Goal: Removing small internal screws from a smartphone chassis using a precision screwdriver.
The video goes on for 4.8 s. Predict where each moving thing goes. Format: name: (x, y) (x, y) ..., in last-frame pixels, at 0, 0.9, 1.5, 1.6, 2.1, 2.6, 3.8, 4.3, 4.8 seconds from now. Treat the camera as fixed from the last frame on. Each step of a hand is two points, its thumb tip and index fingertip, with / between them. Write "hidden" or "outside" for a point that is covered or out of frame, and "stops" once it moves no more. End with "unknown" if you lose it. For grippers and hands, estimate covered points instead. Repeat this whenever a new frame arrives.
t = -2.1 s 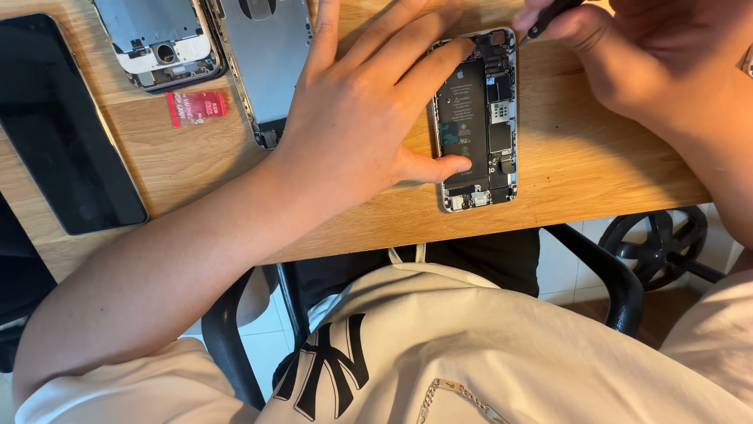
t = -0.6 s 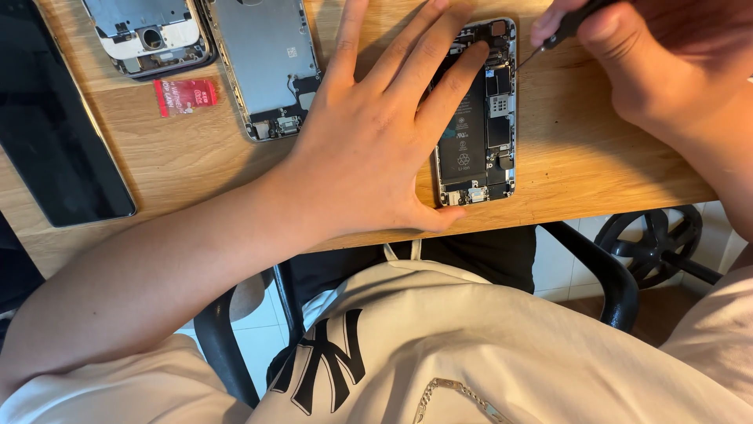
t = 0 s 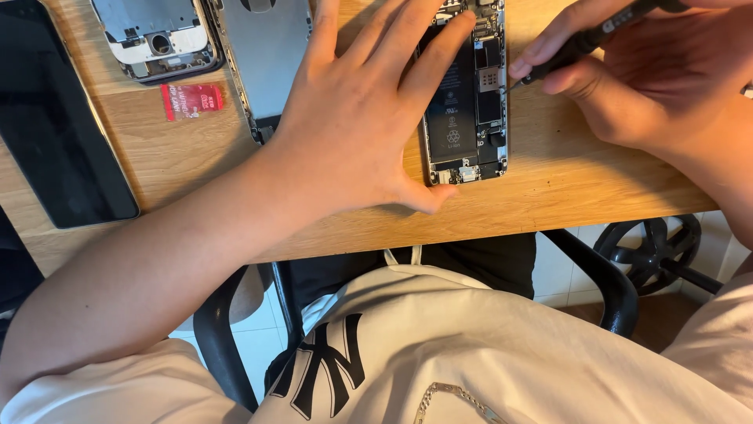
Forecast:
black precision screwdriver: (588, 40) (593, 68) (598, 76) (598, 75) (594, 72) (601, 48) (591, 53) (578, 41) (576, 44)
left hand: (446, 191)/(461, 14) (449, 186)/(465, 11) (450, 189)/(466, 14) (450, 187)/(467, 14) (451, 188)/(464, 13) (450, 187)/(467, 11) (452, 190)/(469, 9) (458, 192)/(466, 13) (468, 154)/(466, 49)
right hand: (534, 61)/(544, 64) (564, 78)/(651, 56) (554, 98)/(676, 73) (577, 68)/(674, 67) (555, 118)/(665, 72) (576, 63)/(663, 35) (558, 88)/(673, 43) (545, 54)/(540, 63) (528, 46)/(532, 74)

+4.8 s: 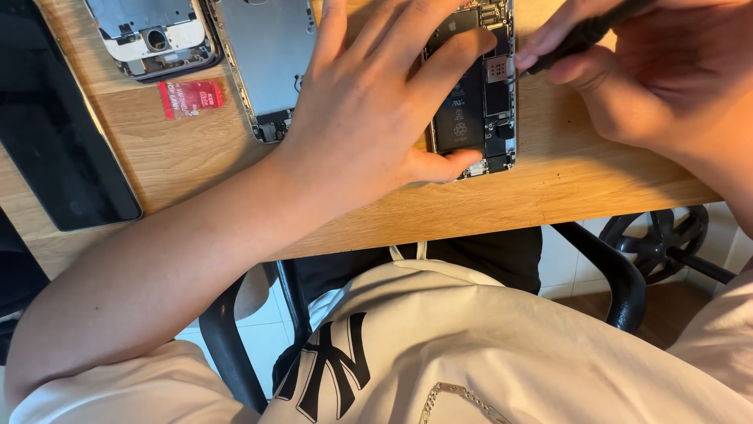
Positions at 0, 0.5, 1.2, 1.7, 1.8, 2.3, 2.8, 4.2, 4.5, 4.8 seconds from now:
black precision screwdriver: (588, 33) (581, 36) (586, 28) (586, 64) (585, 81) (570, 95) (586, 131) (573, 108) (573, 123) (565, 127)
left hand: (474, 148)/(473, 41) (473, 149)/(468, 43) (477, 140)/(473, 42) (474, 90)/(450, 90) (460, 81)/(437, 84) (453, 91)/(460, 85) (456, 75)/(445, 93) (445, 409)/outside outside (417, 97)/(478, 148)
right hand: (537, 36)/(542, 65) (531, 40)/(535, 67) (557, 38)/(551, 57) (557, 89)/(537, 86) (544, 111)/(516, 102) (531, 124)/(597, 72) (616, 163)/(562, 122) (538, 152)/(646, 112) (548, 148)/(633, 128) (533, 141)/(624, 138)

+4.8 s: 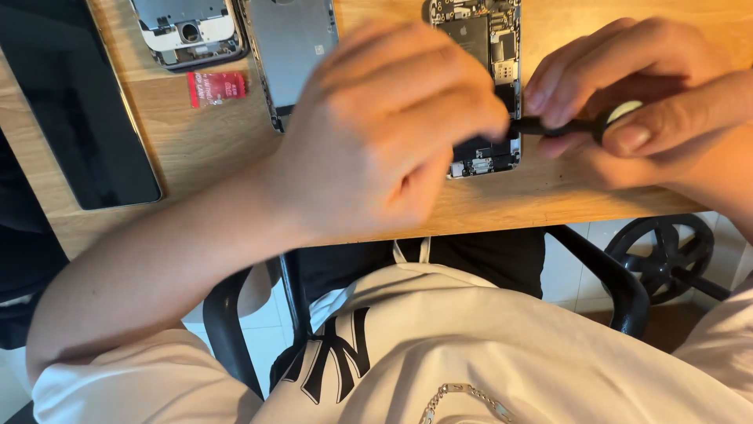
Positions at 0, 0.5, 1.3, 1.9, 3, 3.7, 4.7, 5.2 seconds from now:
black precision screwdriver: (569, 126) (565, 95) (613, 49) (593, 78) (592, 100) (595, 88) (597, 84) (550, 128)
opened smartphone chassis with black battery: (480, 78) (481, 93) (477, 88) (480, 90) (479, 91) stops
left hand: (434, 88)/(488, 137) (491, 135)/(490, 55) (458, 57)/(457, 56) (465, 90)/(478, 36) (461, 89)/(483, 32) (459, 95)/(478, 34) (464, 77)/(453, 85) (456, 72)/(459, 59)
right hand: (539, 140)/(625, 136) (542, 132)/(610, 74) (585, 61)/(576, 62) (554, 93)/(646, 56) (604, 131)/(653, 110) (587, 105)/(616, 95) (583, 132)/(533, 120) (553, 138)/(499, 144)

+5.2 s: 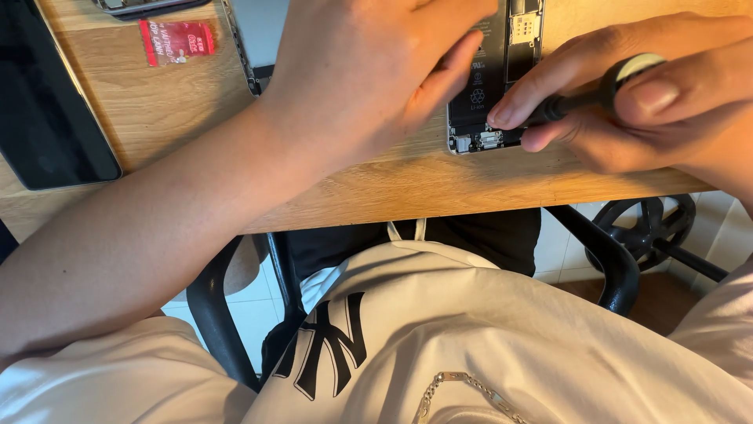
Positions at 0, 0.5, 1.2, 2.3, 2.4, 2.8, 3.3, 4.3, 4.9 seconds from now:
black precision screwdriver: (576, 101) (579, 134) (586, 118) (569, 123) (565, 125) (601, 33) (624, 22) (565, 106) (569, 130)
left hand: (471, 31)/(476, 15) (474, 55)/(495, 40) (476, 59)/(494, 37) (478, 63)/(499, 37) (476, 64)/(499, 38) (491, 74)/(510, 48) (480, 29)/(456, 44) (475, 46)/(465, 47) (469, 43)/(462, 48)
right hand: (582, 113)/(514, 119) (623, 169)/(564, 121) (616, 146)/(595, 115) (574, 161)/(627, 141) (553, 153)/(586, 129) (589, 49)/(556, 51) (591, 28)/(536, 62) (599, 119)/(506, 119) (551, 169)/(632, 144)

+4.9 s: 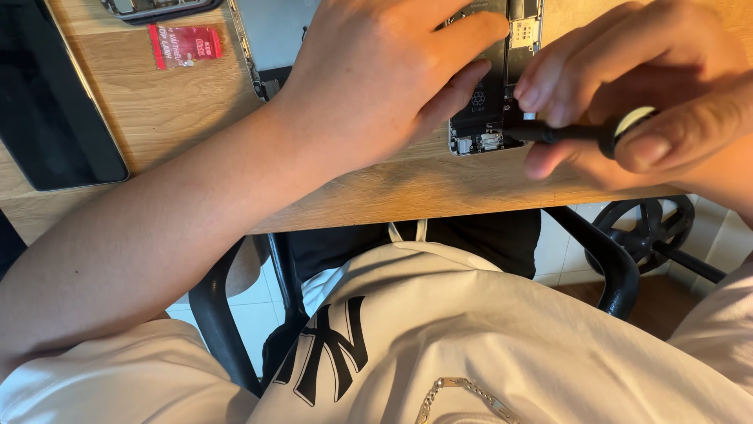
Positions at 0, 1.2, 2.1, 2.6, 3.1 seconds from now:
black precision screwdriver: (567, 133) (561, 127) (588, 45) (614, 22) (573, 117)
left hand: (470, 49)/(463, 54) (471, 51)/(477, 40) (476, 59)/(471, 51) (499, 58)/(485, 52) (476, 54)/(478, 38)
right hand: (549, 171)/(627, 146) (525, 158)/(619, 137) (554, 66)/(535, 77) (638, 29)/(565, 34) (551, 139)/(500, 124)

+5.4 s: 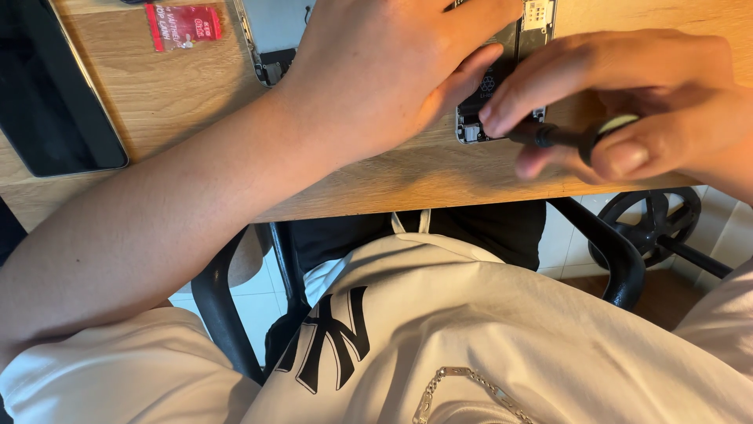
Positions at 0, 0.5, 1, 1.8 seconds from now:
black precision screwdriver: (562, 137) (597, 10) (596, 50) (595, 115)
right hand: (602, 154)/(503, 128) (621, 10)/(563, 24) unknown

